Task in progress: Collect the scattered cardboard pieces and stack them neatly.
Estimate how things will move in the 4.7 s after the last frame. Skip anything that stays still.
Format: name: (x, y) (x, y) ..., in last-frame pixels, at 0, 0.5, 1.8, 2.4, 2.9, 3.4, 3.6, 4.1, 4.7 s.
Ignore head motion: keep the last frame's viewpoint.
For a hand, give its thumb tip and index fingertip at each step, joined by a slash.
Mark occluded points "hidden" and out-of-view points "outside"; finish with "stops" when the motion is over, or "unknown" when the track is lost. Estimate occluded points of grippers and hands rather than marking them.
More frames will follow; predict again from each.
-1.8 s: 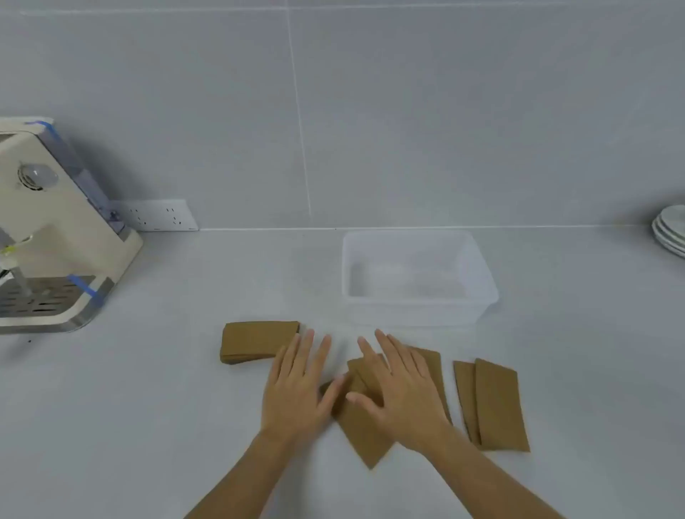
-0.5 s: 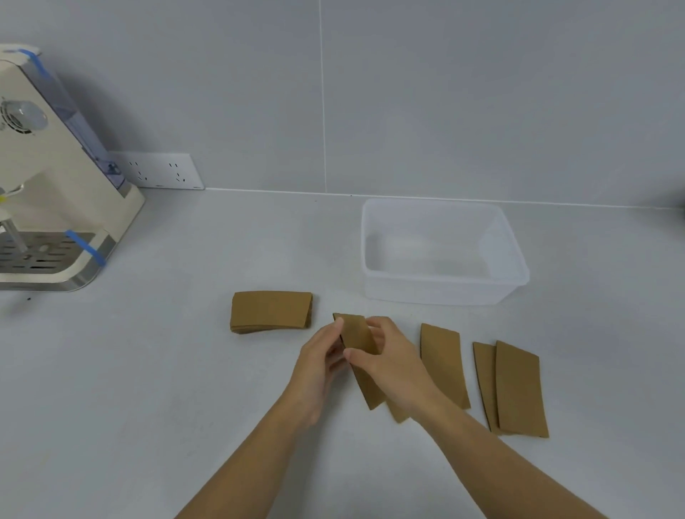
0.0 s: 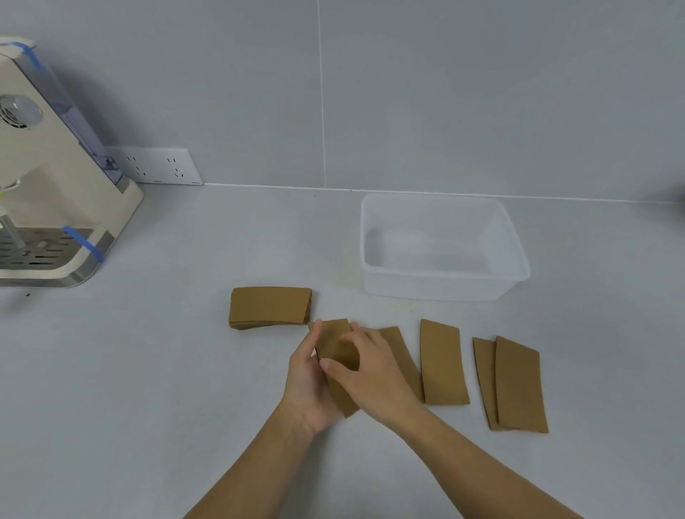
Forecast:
brown cardboard sleeve: (338, 366) (328, 360) (321, 369) hidden hidden hidden hidden hidden hidden
brown cardboard sleeve: (399, 362) (388, 372) (340, 340) (351, 370) (378, 374) (378, 374) (375, 370) hidden hidden
brown cardboard sleeve: (443, 362) (443, 362) (443, 362) (443, 362) (439, 351) (440, 353) (431, 333) (367, 338) (371, 359)
left hand: (328, 318)/(363, 326) (307, 313)/(342, 319) (311, 309)/(354, 315) (342, 320)/(373, 335) (363, 325)/(388, 333) (363, 323)/(386, 330) (356, 320)/(383, 326) (350, 312)/(388, 318) (383, 324)/(372, 312)
right hand: (325, 353)/(333, 334) (371, 340)/(394, 311) (326, 344)/(344, 308) (345, 343)/(358, 337) (419, 365)/(467, 348) (432, 379)/(472, 353) (420, 357)/(459, 331) (366, 371)/(386, 331) (387, 368)/(396, 362)

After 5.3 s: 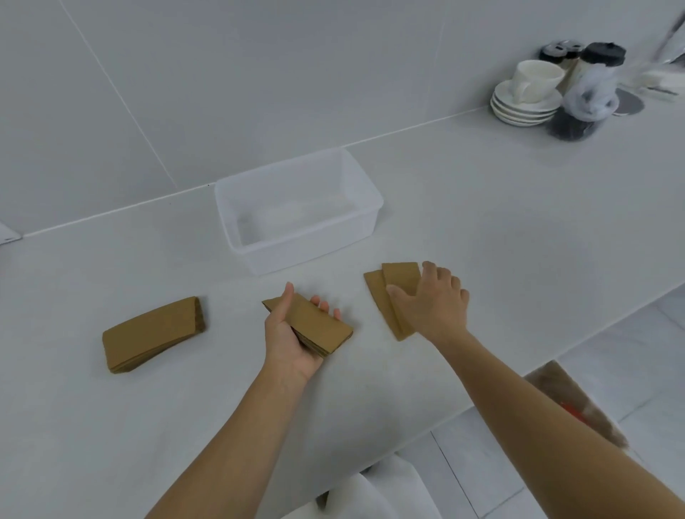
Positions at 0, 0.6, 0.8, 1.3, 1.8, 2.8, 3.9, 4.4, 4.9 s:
brown cardboard sleeve: (311, 323) (321, 307) (319, 305) hidden hidden hidden hidden hidden hidden
brown cardboard sleeve: (404, 287) (396, 281) (356, 274) (298, 304) (304, 317) (301, 314) hidden hidden hidden
brown cardboard sleeve: (382, 303) (382, 303) (382, 303) (382, 303) (382, 303) (345, 287) (291, 319) (260, 338) (178, 303)
left hand: (300, 282)/(309, 295) (295, 267)/(311, 270) (284, 266)/(305, 262) (272, 274)/(291, 274) (274, 278)/(289, 284) (269, 275)/(289, 278) (303, 294)/(306, 288) (292, 329)/(289, 291) (199, 331)/(205, 309)
right hand: (392, 282)/(426, 263) (394, 295)/(410, 280) (350, 292)/(367, 283) (292, 325)/(302, 296) (330, 281)/(359, 248) (338, 294)/(358, 277) (303, 290)/(300, 288) (266, 300)/(257, 294) (213, 263)/(207, 253)

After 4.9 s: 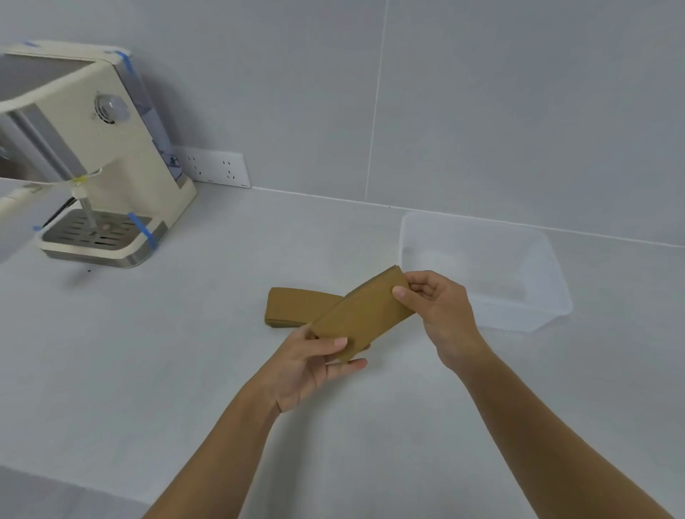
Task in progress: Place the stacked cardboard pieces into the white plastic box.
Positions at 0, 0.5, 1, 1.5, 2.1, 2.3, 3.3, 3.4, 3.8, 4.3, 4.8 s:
brown cardboard sleeve: (362, 312) (305, 311) (291, 281) (289, 286) (286, 284) (285, 288) (275, 299) (274, 298) (273, 307) (276, 283) (282, 301)
stack of brown cardboard sleeves: (300, 307) (300, 307) (300, 307) (300, 307) (297, 317) (299, 316) (297, 304) (298, 303) (294, 313) (297, 292) (299, 313)
left hand: (355, 340)/(360, 319) (290, 319)/(301, 311) (282, 282)/(280, 286) (285, 295)/(274, 296) (302, 292)/(278, 293) (304, 309)/(288, 305) (268, 285)/(282, 286) (263, 285)/(279, 296) (269, 300)/(267, 286) (259, 278)/(272, 271) (265, 294)/(287, 295)
right hand: (390, 288)/(393, 279) (353, 301)/(357, 302) (335, 288)/(345, 298) (331, 299)/(342, 308) (311, 301)/(328, 305) (309, 311)/(320, 310) (316, 289)/(319, 293) (321, 280)/(320, 291) (315, 298)/(313, 290) (320, 269)/(315, 268) (330, 291)/(320, 292)

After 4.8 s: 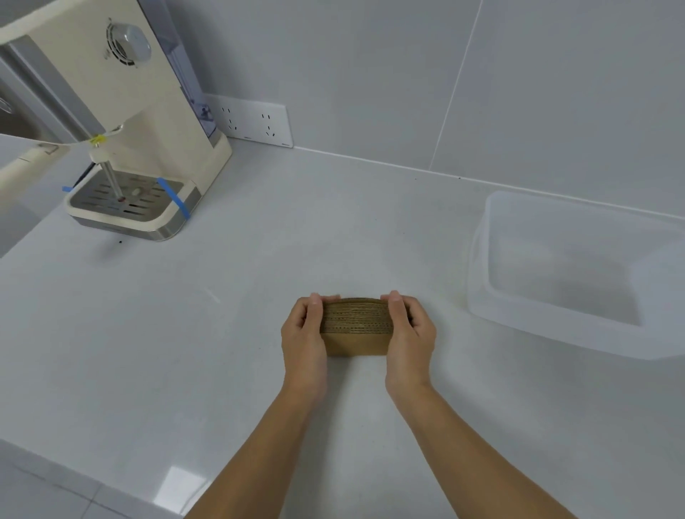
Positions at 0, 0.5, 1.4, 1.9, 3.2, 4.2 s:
brown cardboard sleeve: (355, 345) (357, 344) (356, 342) (358, 344) (530, 196) (591, 250)
stack of brown cardboard sleeves: (355, 321) (356, 322) (355, 320) (357, 323) (552, 188) (610, 250)
left hand: (314, 292)/(340, 293) (320, 296)/(336, 305) (338, 346)/(327, 306) (330, 345)/(323, 306) (489, 201)/(461, 152) (565, 239)/(544, 237)
right hand: (392, 292)/(381, 295) (391, 295)/(389, 290) (360, 344)/(383, 303) (386, 351)/(390, 310) (575, 215)/(624, 183) (631, 254)/(635, 253)

